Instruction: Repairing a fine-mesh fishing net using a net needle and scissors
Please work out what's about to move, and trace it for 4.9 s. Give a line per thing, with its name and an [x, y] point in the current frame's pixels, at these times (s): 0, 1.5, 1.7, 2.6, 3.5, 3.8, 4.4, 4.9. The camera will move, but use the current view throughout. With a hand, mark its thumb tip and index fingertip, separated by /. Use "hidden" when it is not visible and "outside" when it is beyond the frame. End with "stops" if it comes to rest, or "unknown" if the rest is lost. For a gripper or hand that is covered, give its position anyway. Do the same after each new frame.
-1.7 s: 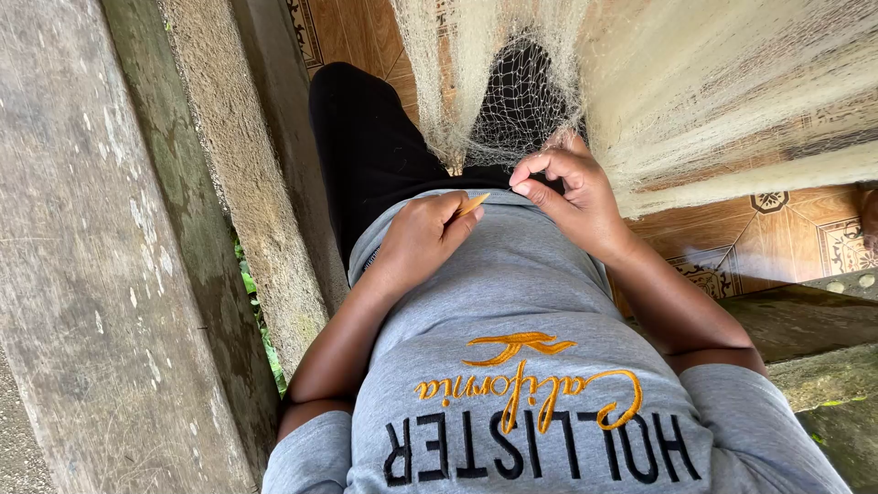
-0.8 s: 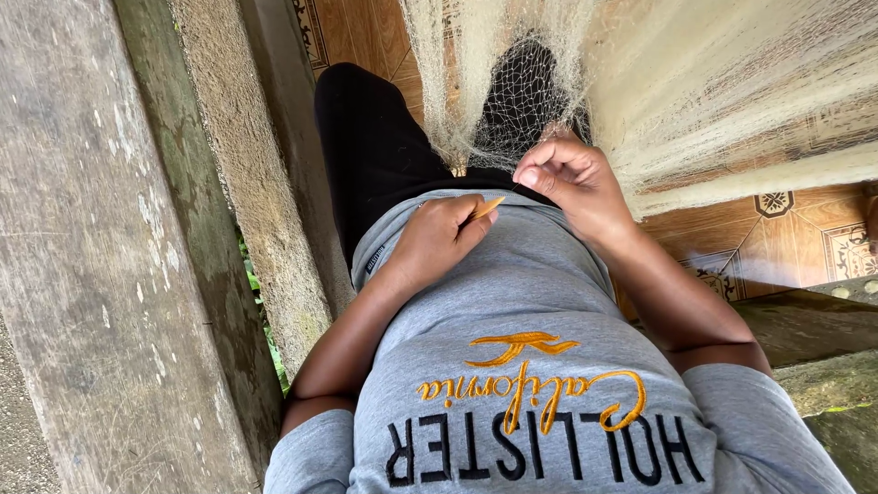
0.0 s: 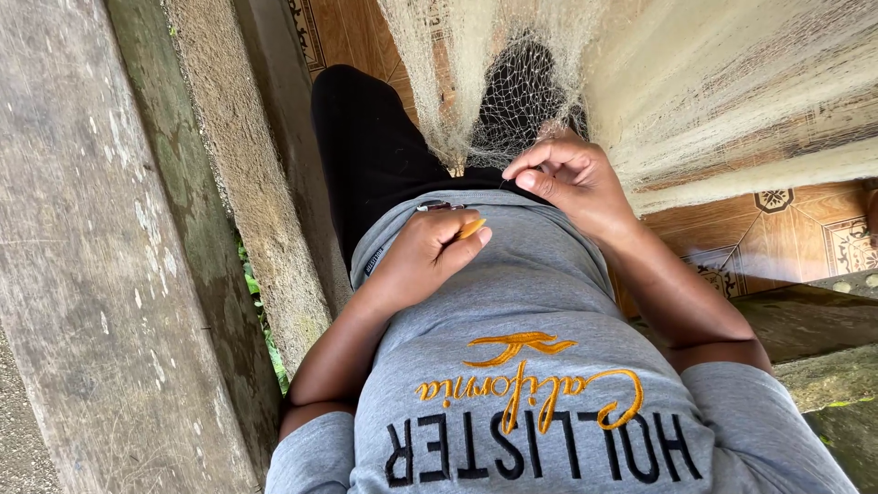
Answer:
orange net needle: [469, 229] [464, 234] [424, 187] [488, 233] [465, 173] [482, 191] [471, 174] [466, 182]
left hand: [487, 230]/[459, 249] [484, 227]/[454, 248] [446, 176]/[427, 212] [508, 233]/[484, 241] [487, 174]/[497, 160] [518, 218]/[502, 176] [500, 184]/[502, 177] [505, 195]/[507, 191]
right hand: [512, 183]/[511, 173] [506, 183]/[506, 174] [513, 185]/[512, 179] [512, 201]/[508, 179] [512, 207]/[513, 197] [509, 197]/[512, 183] [501, 208]/[502, 191] [511, 201]/[506, 184]

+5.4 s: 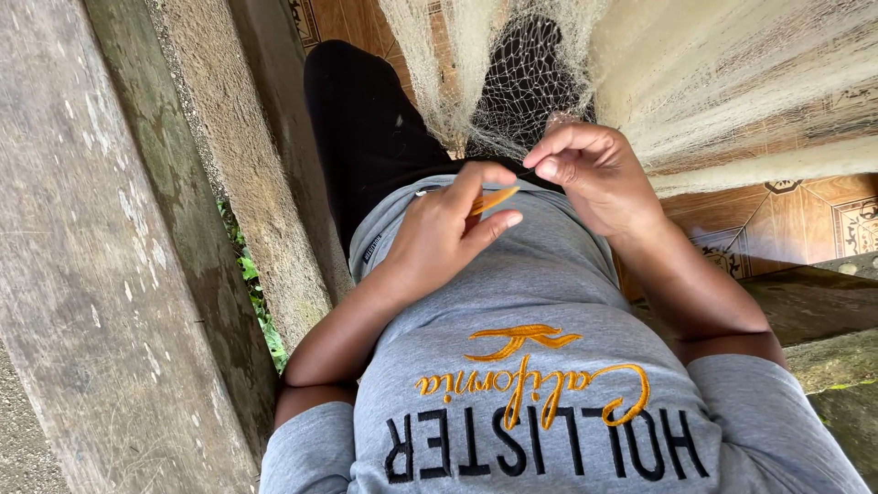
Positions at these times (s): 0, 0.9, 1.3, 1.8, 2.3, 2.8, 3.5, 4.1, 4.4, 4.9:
orange net needle: [487, 202] [545, 247] [540, 243] [468, 171] [478, 181] [480, 171] [477, 163] [472, 145] [475, 157] [470, 172]
left hand: [517, 214]/[510, 172] [554, 242]/[549, 234] [554, 234]/[581, 201] [507, 171]/[515, 131] [511, 178]/[515, 162] [512, 175]/[513, 164] [522, 181]/[515, 156] [503, 167]/[506, 164] [500, 190]/[500, 190] [496, 212]/[496, 204]
right hand: [535, 169]/[530, 155] [538, 149]/[526, 124] [519, 169]/[519, 144] [519, 180]/[518, 167] [516, 181]/[517, 170] [510, 177]/[513, 170] [516, 174]/[518, 170] [515, 173]/[516, 164] [516, 171]/[517, 164] [522, 158]/[523, 149]

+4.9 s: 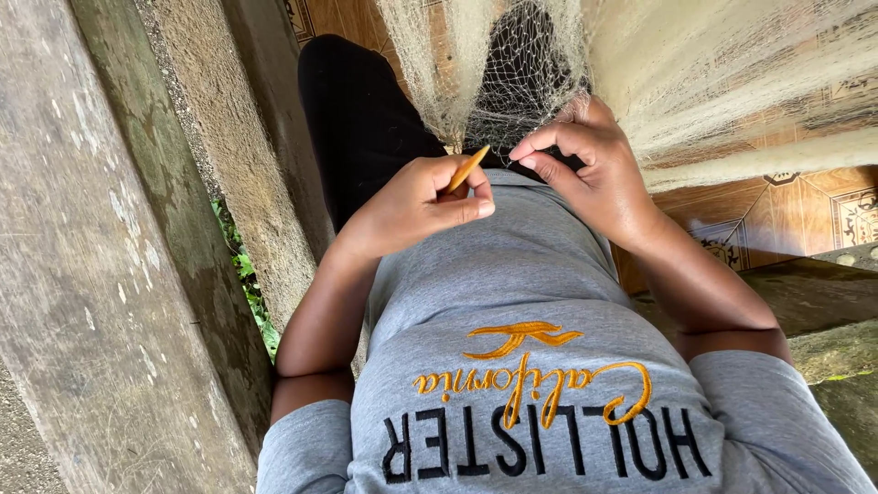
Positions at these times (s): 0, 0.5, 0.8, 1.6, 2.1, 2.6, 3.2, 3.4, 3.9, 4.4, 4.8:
orange net needle: [465, 170] [507, 213] [518, 211] [464, 143] [475, 154] [486, 169] [482, 163] [488, 171] [478, 184] [457, 186] [418, 185]
left hand: [492, 210]/[492, 201] [524, 224]/[524, 213] [530, 212]/[529, 205] [495, 144]/[490, 137] [500, 153]/[509, 138] [514, 173]/[518, 158] [506, 167]/[510, 159] [509, 170]/[507, 165] [488, 176]/[497, 176] [434, 191]/[427, 202] [440, 177]/[442, 185]
right hand: [518, 155]/[519, 146] [528, 165]/[526, 156] [536, 159]/[530, 156] [536, 180]/[526, 170] [536, 158]/[541, 159] [527, 156]/[525, 161] [519, 178]/[516, 167] [518, 176]/[517, 166] [512, 164]/[512, 151] [494, 141]/[493, 131] [475, 146]/[475, 145]

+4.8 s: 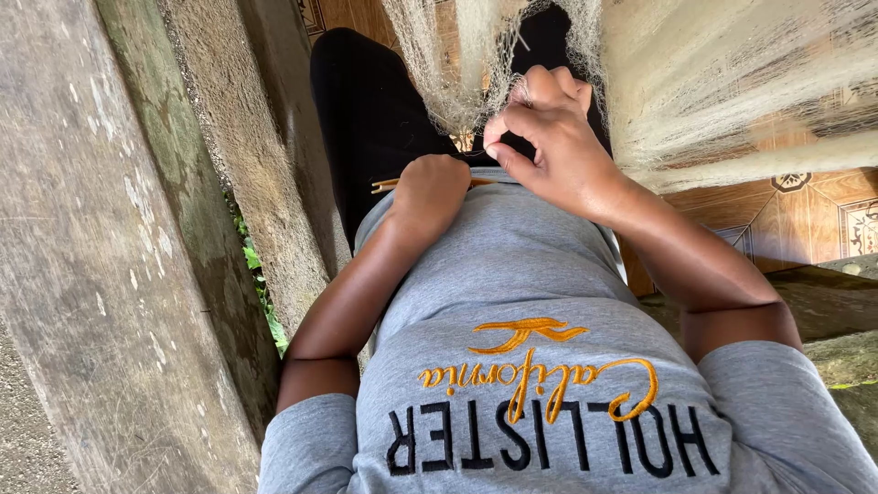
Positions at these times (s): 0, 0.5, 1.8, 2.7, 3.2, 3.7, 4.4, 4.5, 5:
orange net needle: [428, 184] [421, 181] [483, 231] [466, 215] [470, 209] [467, 206] [470, 192] [474, 192] [458, 183]
small metal scissors: hidden hidden [517, 228] [497, 199] [503, 189] [503, 186] [509, 197] [512, 197] [481, 189]
white fine-mesh fishing net: [587, 47] [588, 43] [671, 15] [665, 18] [671, 19] [664, 25] [639, 43] stops
left hand: [450, 176]/[452, 184] [444, 178]/[444, 183] [487, 249]/[501, 216] [463, 222]/[481, 191] [470, 214]/[489, 180] [473, 218]/[489, 181] [528, 208]/[515, 170] [529, 207]/[522, 172] [517, 205]/[501, 174]
right hand: [489, 146]/[490, 145] [488, 141]/[489, 138] [580, 161]/[571, 167] [579, 153]/[566, 160] [560, 162]/[555, 166] [558, 165]/[556, 163] [537, 181]/[538, 183] [539, 182]/[541, 184] [568, 169]/[554, 160]

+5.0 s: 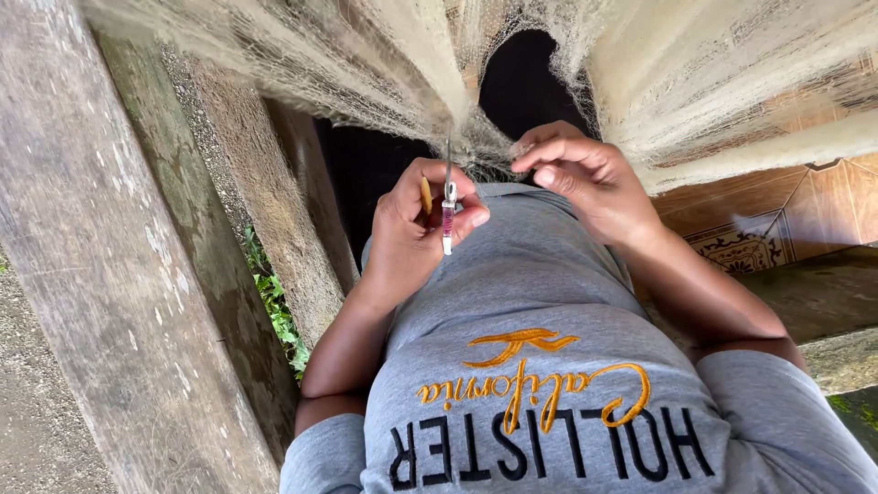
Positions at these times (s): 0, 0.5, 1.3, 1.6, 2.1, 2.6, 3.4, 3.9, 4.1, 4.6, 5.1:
orange net needle: [427, 198] [427, 214] [457, 234] [448, 231] [452, 227] [457, 249] [466, 239] [469, 236] [477, 234] stops
small metal scissors: [449, 200] [451, 215] [476, 234] [466, 233] [470, 225] [488, 241] [490, 228] [494, 223] [500, 222] stops
left hand: [485, 212]/[465, 185] [488, 215]/[470, 201] [483, 214]/[485, 209] [485, 214]/[472, 209] [488, 221]/[472, 207] [465, 270]/[464, 243] [474, 254]/[470, 230] [483, 251]/[475, 223] [495, 251]/[482, 223] stops
right hand: [533, 173]/[520, 166] [551, 167]/[549, 156] [495, 219]/[490, 201] [489, 219]/[486, 205] [503, 205]/[500, 203] [535, 187]/[533, 183] [547, 184]/[542, 183] [551, 188]/[545, 189] [548, 192]/[544, 194] [545, 205]/[547, 203] [546, 207]/[542, 203]

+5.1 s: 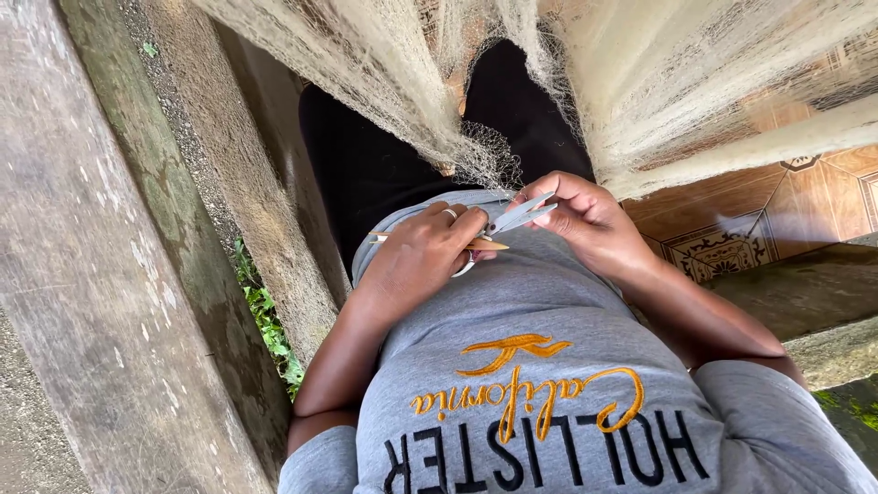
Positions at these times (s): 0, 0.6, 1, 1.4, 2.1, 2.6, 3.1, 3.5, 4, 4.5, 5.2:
orange net needle: [472, 246] [470, 247] [471, 247] [435, 238] [417, 209] [435, 187] [439, 186] [437, 183] [453, 193] [504, 232] [377, 247]
small metal scissors: [494, 228] [492, 229] [492, 230] [457, 223] [432, 211] [426, 159] hidden hidden hidden [404, 219] [404, 219]
white fine-mesh fishing net: [562, 62] [559, 61] [559, 61] [511, 44] stops
left hand: [492, 256]/[477, 233] [490, 257]/[475, 234] [484, 256]/[477, 234] [458, 254]/[450, 226] [425, 231]/[424, 210] [446, 171]/[450, 161] [449, 179]/[456, 179] [443, 176]/[450, 185] [480, 193]/[470, 191] [504, 234]/[498, 220] [418, 264]/[424, 235]
right hand: [533, 213]/[530, 209] [536, 214]/[532, 212] [535, 217]/[532, 216] [548, 188]/[550, 177] [489, 151]/[491, 148] [474, 158]/[477, 153] [481, 142]/[484, 138] [478, 159]/[481, 156] [475, 193]/[481, 185] [482, 184]/[490, 179] [472, 137]/[473, 111]

